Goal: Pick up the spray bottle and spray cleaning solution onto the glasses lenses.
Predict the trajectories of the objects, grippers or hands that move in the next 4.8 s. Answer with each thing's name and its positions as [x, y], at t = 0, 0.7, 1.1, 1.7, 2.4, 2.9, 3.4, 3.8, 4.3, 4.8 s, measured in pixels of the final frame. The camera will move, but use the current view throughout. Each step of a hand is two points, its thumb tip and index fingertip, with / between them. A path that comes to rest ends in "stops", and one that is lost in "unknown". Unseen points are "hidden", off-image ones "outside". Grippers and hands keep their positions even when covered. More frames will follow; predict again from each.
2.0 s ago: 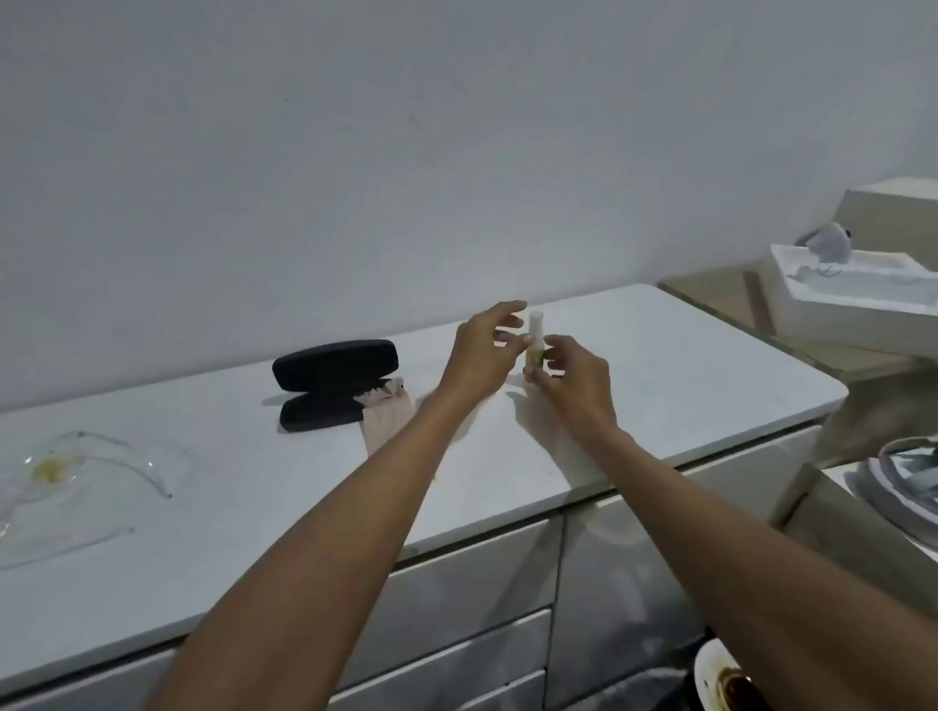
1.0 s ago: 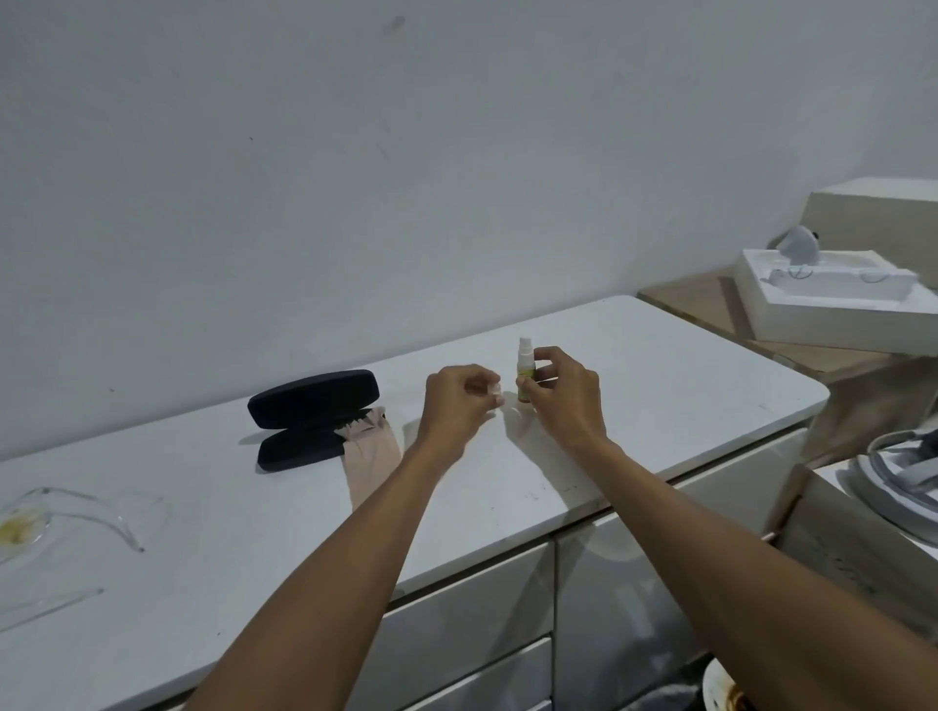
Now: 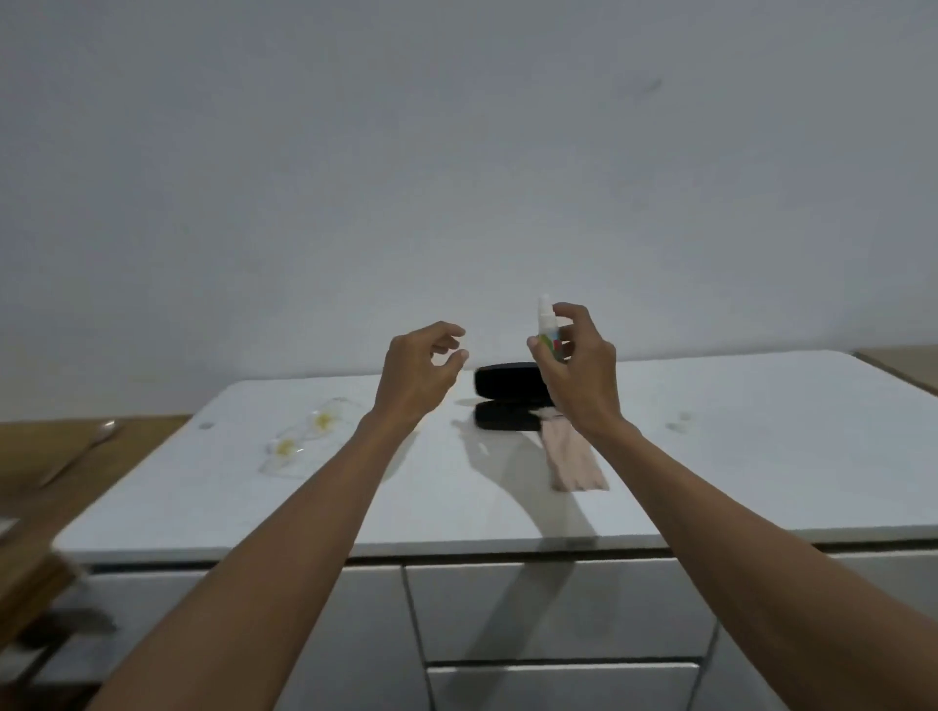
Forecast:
small spray bottle with green label: [550, 331] [396, 383] [405, 388] [432, 393] [373, 399] [364, 394] [364, 396] [370, 395] [314, 410] [311, 410]
clear-framed glasses: [305, 435] [316, 434] [315, 428] [317, 386] [333, 379] stops
left hand: [461, 355]/[464, 339] [272, 463]/[280, 441] [257, 447]/[265, 433] [251, 405]/[248, 394] [259, 397]/[257, 383] [256, 395]/[254, 384] [260, 390]/[255, 384] stops
right hand: [536, 338]/[549, 314] [388, 392]/[383, 342] [395, 399]/[390, 347] [428, 389]/[423, 360] [362, 395]/[355, 360] [358, 388]/[347, 350] [357, 390]/[346, 355] [368, 391]/[359, 358] [304, 407]/[293, 361] [303, 402]/[300, 366]

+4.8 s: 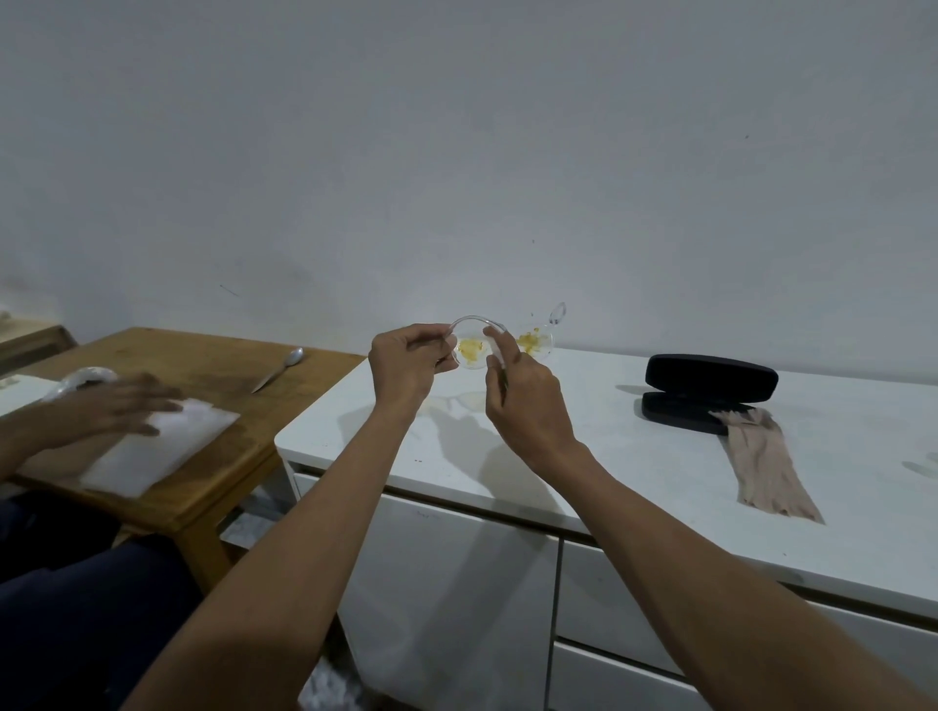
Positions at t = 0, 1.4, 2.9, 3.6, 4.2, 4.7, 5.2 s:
small spray bottle with green label: [498, 368] [566, 362] [542, 358] [515, 354] [528, 357] [694, 339] outside
clear-framed glasses: [501, 343] [493, 329] [514, 325] [524, 329] [524, 327] [557, 323] [670, 355]
left hand: [454, 341]/[448, 332] [444, 330]/[440, 320] [464, 325]/[461, 315] [474, 327]/[471, 316] [475, 326]/[473, 315] [507, 325]/[504, 315] [618, 355]/[612, 346]
right hand: [494, 358]/[493, 323] [559, 362]/[558, 325] [534, 359]/[534, 327] [506, 353]/[513, 322] [521, 360]/[528, 325] [676, 337]/[693, 324] outside

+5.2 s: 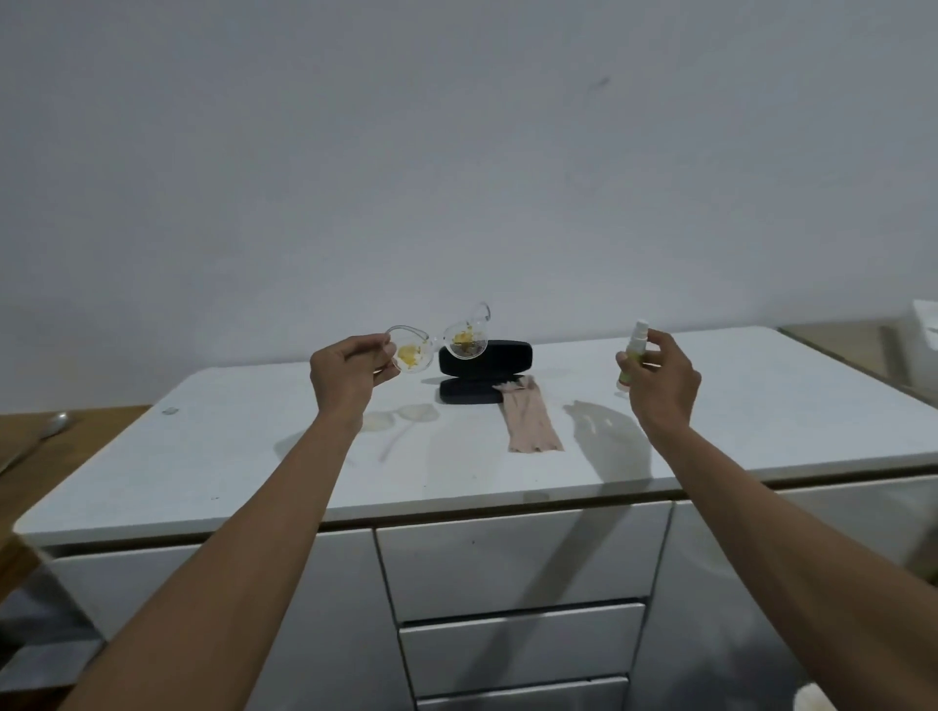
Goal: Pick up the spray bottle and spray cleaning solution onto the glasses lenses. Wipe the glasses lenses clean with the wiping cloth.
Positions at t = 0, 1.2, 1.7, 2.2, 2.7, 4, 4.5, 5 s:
small spray bottle with green label: [633, 356] [643, 392] stops
clear-framed glasses: [437, 344] [430, 362] [432, 367] [420, 355] [403, 350] [369, 350] [378, 330] [362, 355]
beige wiping cloth: [528, 416] [528, 417] [517, 405] [478, 370] [426, 352] [397, 358] [386, 333] [388, 380]
left hand: [394, 352]/[389, 345] [386, 368]/[380, 362] [387, 375]/[384, 369] [373, 367]/[368, 361] [353, 363]/[349, 357] [316, 357]/[313, 349] [330, 342]/[325, 332] [310, 364]/[304, 355]
right hand: [623, 355]/[637, 337] [528, 415]/[513, 410] [519, 423]/[516, 426] [494, 344]/[486, 355] [438, 327]/[430, 352] [411, 337]/[409, 337] [391, 317]/[401, 318] [396, 360]/[402, 364]

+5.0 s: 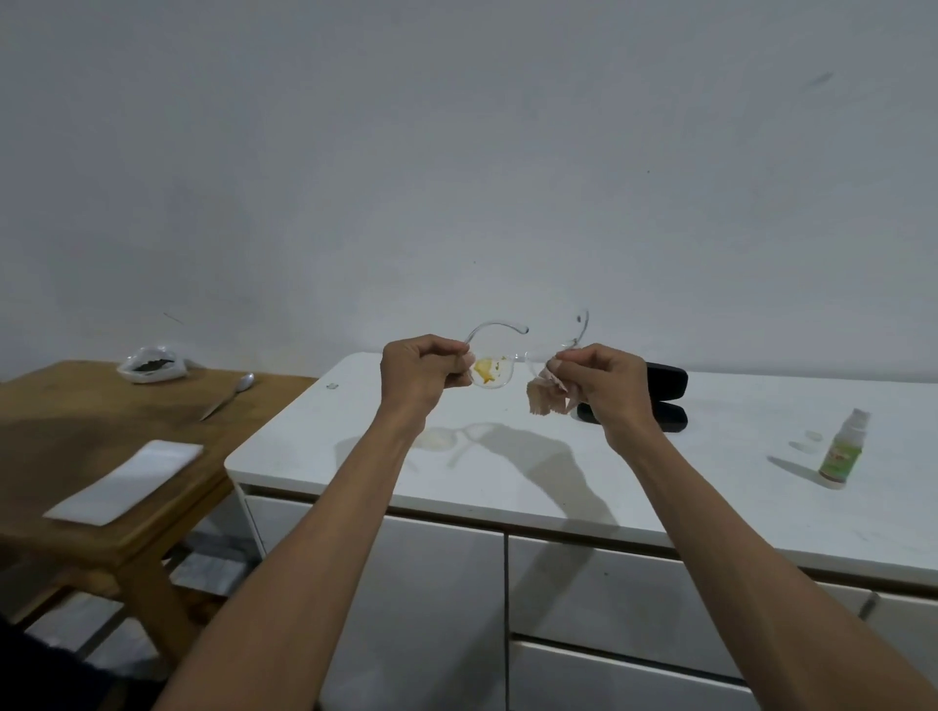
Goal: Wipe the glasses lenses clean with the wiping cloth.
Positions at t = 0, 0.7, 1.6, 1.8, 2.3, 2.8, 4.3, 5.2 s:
clear-framed glasses: [520, 362] [533, 340] [511, 347] [511, 343] [533, 344] [530, 336] [528, 335] [535, 326]
beige wiping cloth: [550, 391] [548, 336] [547, 378] [531, 390] [502, 376] [496, 372] [486, 369] [498, 356]
left hand: [471, 364]/[467, 355] [489, 349]/[486, 342] [464, 355]/[459, 347] [462, 353]/[460, 345] [483, 367]/[479, 358] [482, 362]/[482, 352] [470, 357]/[471, 343] [488, 352]/[491, 340]
right hand: [553, 371]/[561, 376] [547, 320]/[557, 319] [560, 362]/[557, 368] [542, 372]/[534, 374] [513, 358]/[515, 348] [496, 352]/[498, 347] [488, 354]/[485, 351] [498, 344]/[503, 338]

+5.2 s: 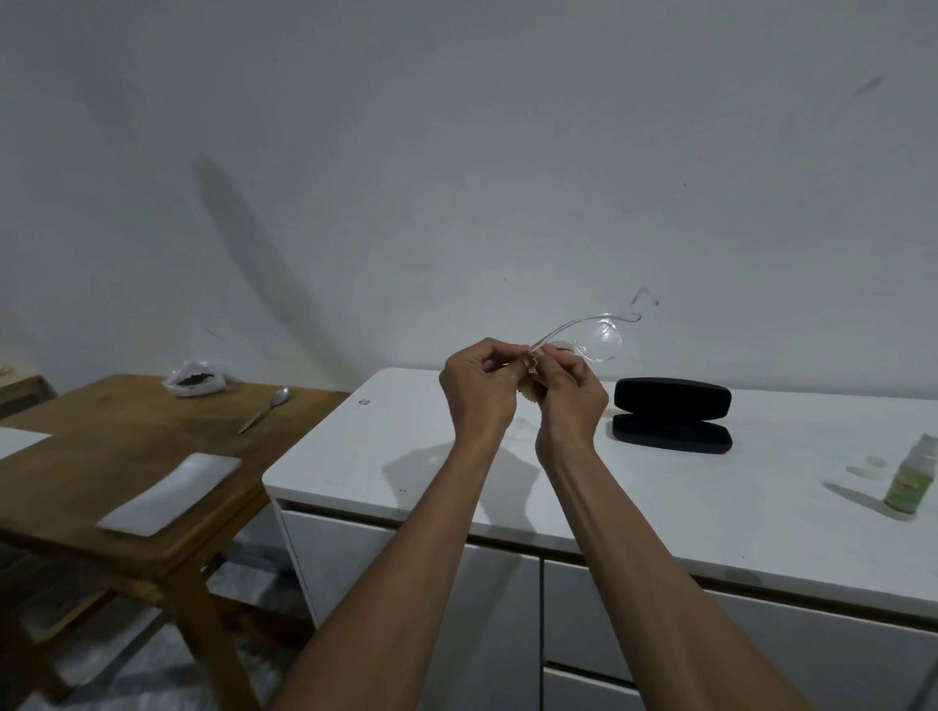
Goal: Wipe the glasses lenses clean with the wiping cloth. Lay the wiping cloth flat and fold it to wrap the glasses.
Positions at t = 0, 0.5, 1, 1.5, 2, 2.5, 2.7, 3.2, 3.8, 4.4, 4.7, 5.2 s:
clear-framed glasses: [572, 344] [542, 360] [523, 368] [488, 380] [488, 398] [481, 424] [468, 432] [473, 432] [487, 431] stops
beige wiping cloth: [533, 375] [520, 404] [522, 400] [559, 402] [578, 423] [595, 426] [600, 422] [630, 410] [643, 400] [706, 391] [690, 395] [736, 405]
left hand: [522, 371]/[526, 359] [497, 379]/[494, 370] [489, 385]/[488, 374] [445, 400]/[446, 392] [449, 409]/[450, 401] [438, 434]/[444, 422] [425, 446]/[432, 436] [416, 446]/[430, 438] [431, 414]/[444, 385] [685, 375]/[692, 370] [694, 342]/[700, 342] [726, 350]/[721, 349]
right hand: [533, 362]/[539, 357] [518, 391]/[516, 393] [526, 390]/[525, 382] [571, 389]/[568, 382] [593, 405]/[585, 399] [611, 404]/[604, 399] [616, 399]/[606, 396] [636, 386]/[624, 391] [652, 377]/[635, 388] [723, 348]/[710, 356] [732, 345]/[729, 347] [732, 356]/[724, 355]

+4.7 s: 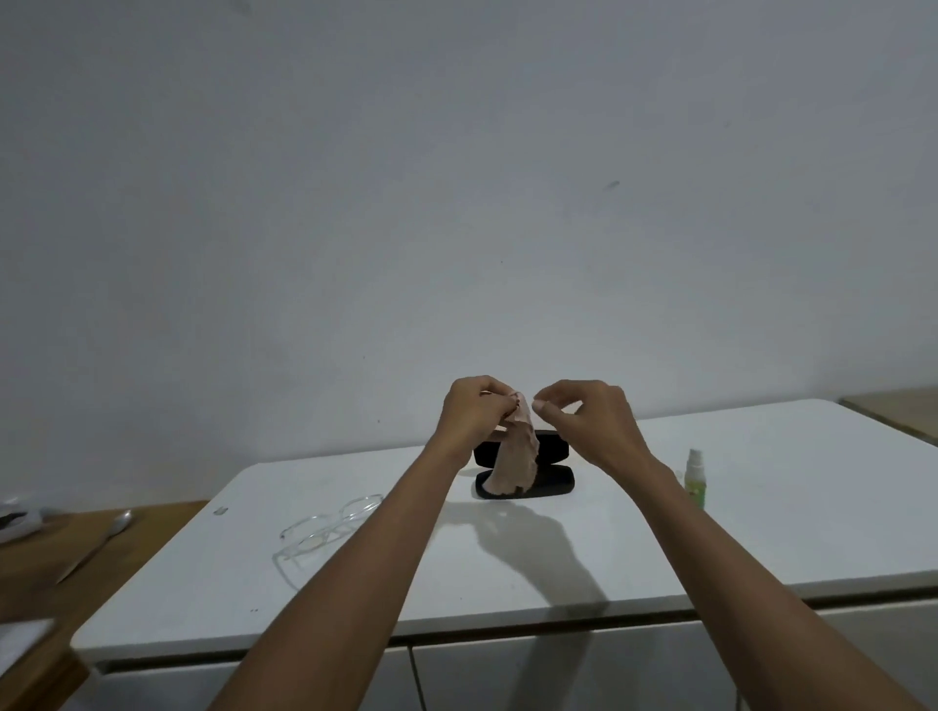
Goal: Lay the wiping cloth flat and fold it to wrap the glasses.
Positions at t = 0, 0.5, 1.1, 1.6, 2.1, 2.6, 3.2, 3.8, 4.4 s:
beige wiping cloth: [514, 450] [548, 453] [534, 461] [516, 449] [525, 525] [528, 548] stops
left hand: [510, 402]/[514, 402] [531, 407]/[532, 405] [478, 430]/[479, 428] [469, 404]/[474, 405] [480, 543]/[479, 540] [491, 606]/[479, 600] [488, 506]/[469, 517] [482, 501]/[485, 506] [517, 570]/[496, 518]
right hand: [535, 402]/[536, 403] [537, 411]/[530, 412] [568, 404]/[562, 410] [562, 398]/[559, 399] [587, 527]/[576, 531] [601, 568]/[582, 570] [572, 497]/[569, 507] [562, 498]/[562, 488] [549, 577]/[552, 520]

